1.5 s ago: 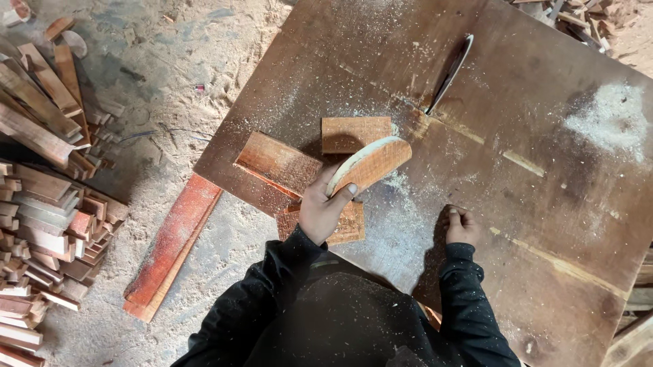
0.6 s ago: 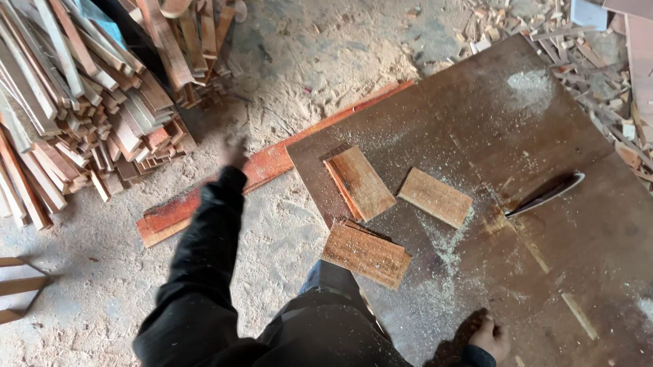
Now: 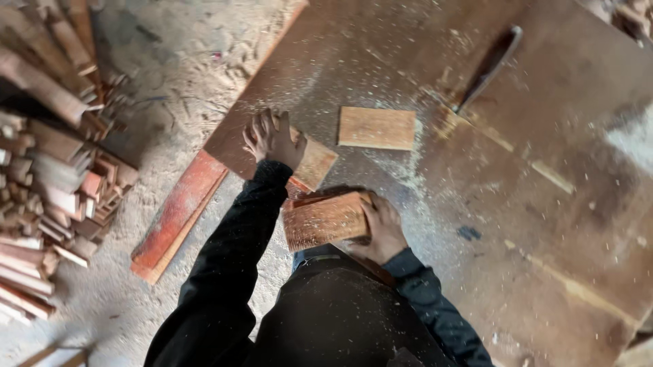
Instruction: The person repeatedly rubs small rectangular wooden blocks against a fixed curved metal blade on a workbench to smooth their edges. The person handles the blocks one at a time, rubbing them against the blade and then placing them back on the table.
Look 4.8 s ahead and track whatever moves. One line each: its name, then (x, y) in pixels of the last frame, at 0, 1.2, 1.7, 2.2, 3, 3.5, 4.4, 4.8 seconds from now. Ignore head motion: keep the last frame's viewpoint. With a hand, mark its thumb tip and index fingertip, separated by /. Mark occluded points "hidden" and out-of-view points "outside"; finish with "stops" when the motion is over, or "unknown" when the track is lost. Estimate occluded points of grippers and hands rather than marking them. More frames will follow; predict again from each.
orange wooden block with a dark stripe on one face: (377, 128) (427, 179) (434, 191) (437, 180) (461, 135) (479, 105) (462, 136) (482, 104)
left hand: (300, 133)/(282, 109) (300, 119)/(292, 125) (294, 119)/(288, 125) (296, 118)/(290, 124) (295, 122)/(285, 129) (295, 125)/(286, 126) (295, 124)/(285, 128) (295, 120)/(285, 125)
right hand: (348, 248)/(363, 198) (459, 186)/(414, 177) (459, 196)/(452, 187) (417, 209)/(449, 185) (443, 162)/(469, 142) (458, 135)/(490, 111) (437, 175)/(461, 147) (450, 139)/(478, 111)

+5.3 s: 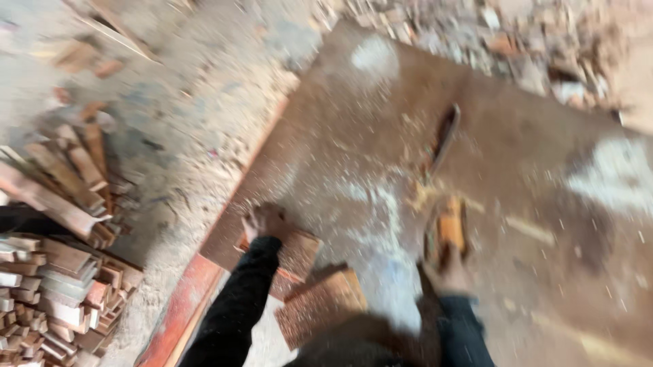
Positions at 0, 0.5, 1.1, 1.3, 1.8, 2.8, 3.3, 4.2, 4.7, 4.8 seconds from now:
orange wooden block with a dark stripe on one face: (449, 230) (432, 246) (435, 217) (435, 209) (444, 192) (436, 203) (444, 181) (434, 218) (434, 208) (433, 208)
right hand: (421, 263)/(450, 242) (418, 250)/(446, 217) (437, 249)/(442, 227) (437, 240)/(440, 219) (443, 220)/(450, 199) (425, 228)/(435, 211) (434, 206)/(447, 188) (430, 255)/(440, 229) (431, 245)/(439, 219) (433, 247)/(439, 222)

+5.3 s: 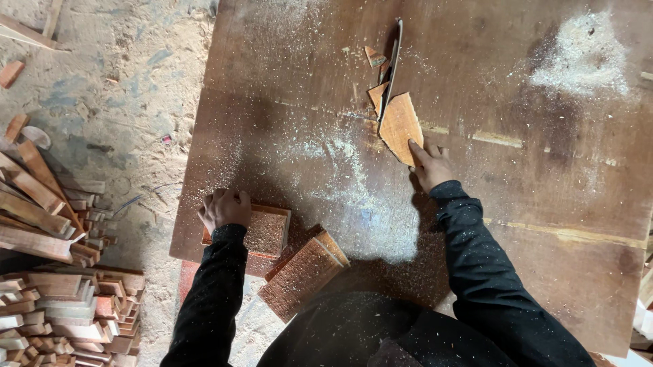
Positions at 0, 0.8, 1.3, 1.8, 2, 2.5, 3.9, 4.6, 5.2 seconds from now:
orange wooden block with a dark stripe on one face: (401, 129) (406, 101) (415, 76) (413, 143) (414, 150) (416, 150) (418, 140) stops
left hand: (239, 193)/(235, 197) (240, 184)/(239, 184) (236, 180)/(238, 185) (236, 182)/(239, 191) (235, 183)/(237, 190) (238, 183)/(239, 193) (238, 181)/(239, 189) (235, 179)/(234, 182) (236, 179)/(235, 180)
right hand: (413, 167)/(411, 140) (401, 137)/(407, 111) (397, 110)/(408, 82) (415, 180)/(419, 155) (413, 187)/(420, 164) (412, 188)/(422, 167) (415, 179)/(424, 156) (413, 177)/(425, 153) (415, 175)/(429, 151)

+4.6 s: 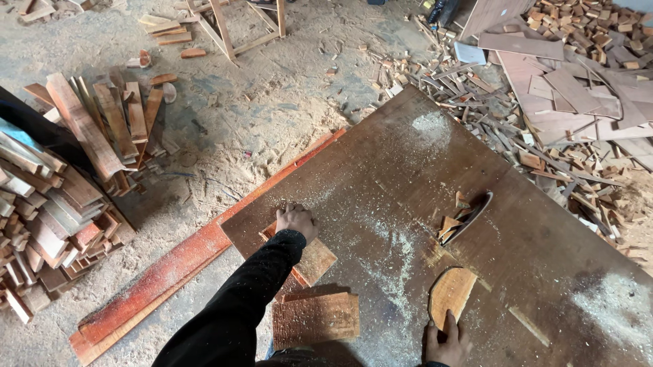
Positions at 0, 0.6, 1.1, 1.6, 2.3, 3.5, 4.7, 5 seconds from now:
orange wooden block with a dark stripe on one face: (451, 297) (453, 295) (453, 297) (453, 294) (450, 297) (442, 305) (449, 281) (446, 282)
left hand: (315, 220)/(307, 223) (316, 221)/(308, 222) (317, 220)/(308, 221) (317, 219)/(308, 222) (314, 222)/(306, 227) (305, 229)/(300, 230) (304, 231)/(294, 234) (302, 232)/(292, 234)
right hand: (431, 322)/(450, 309) (433, 322)/(454, 310) (434, 320)/(452, 308) (434, 321)/(455, 307) (431, 326)/(449, 312) (423, 336)/(440, 324) (452, 312)/(452, 282) (453, 310)/(449, 283)

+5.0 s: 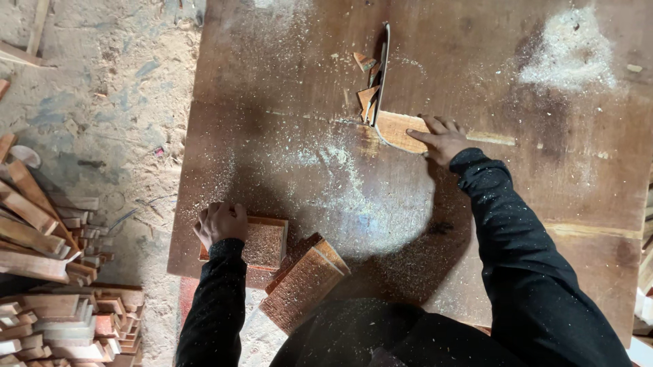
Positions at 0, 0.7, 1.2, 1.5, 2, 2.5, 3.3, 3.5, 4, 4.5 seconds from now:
orange wooden block with a dark stripe on one face: (405, 133) (400, 134) (395, 130) (395, 127) (395, 124) (394, 123) (394, 135) (394, 136) (392, 127) (398, 115)
right hand: (425, 155)/(408, 132) (401, 169)/(401, 140) (391, 163)/(399, 136) (387, 160)/(399, 133) (385, 157)/(398, 131) (380, 152)/(398, 126) (398, 177)/(399, 148) (396, 177)/(398, 148) (385, 168)/(395, 141) (383, 157)/(399, 129)

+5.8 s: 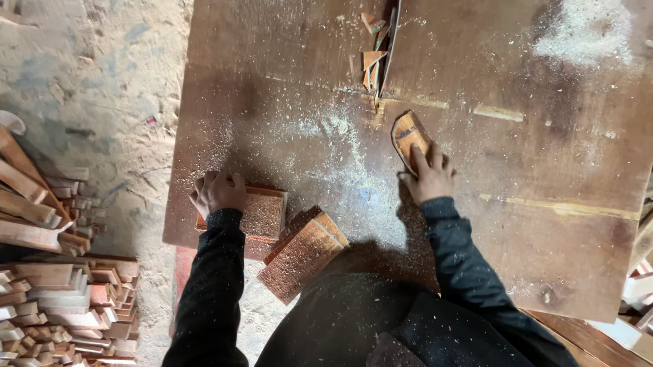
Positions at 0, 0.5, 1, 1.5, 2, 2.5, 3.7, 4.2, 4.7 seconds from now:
orange wooden block with a dark stripe on one face: (411, 142) (404, 116) (404, 106) (401, 101) (401, 90) (398, 97) (397, 92) (395, 81) (397, 99)
right hand: (402, 176)/(417, 147) (412, 146)/(412, 120) (411, 133)/(409, 110) (399, 130)/(405, 108) (395, 118)/(406, 96) (395, 126)/(404, 101) (385, 119)/(401, 98) (381, 110)/(397, 88) (411, 142)/(407, 119)

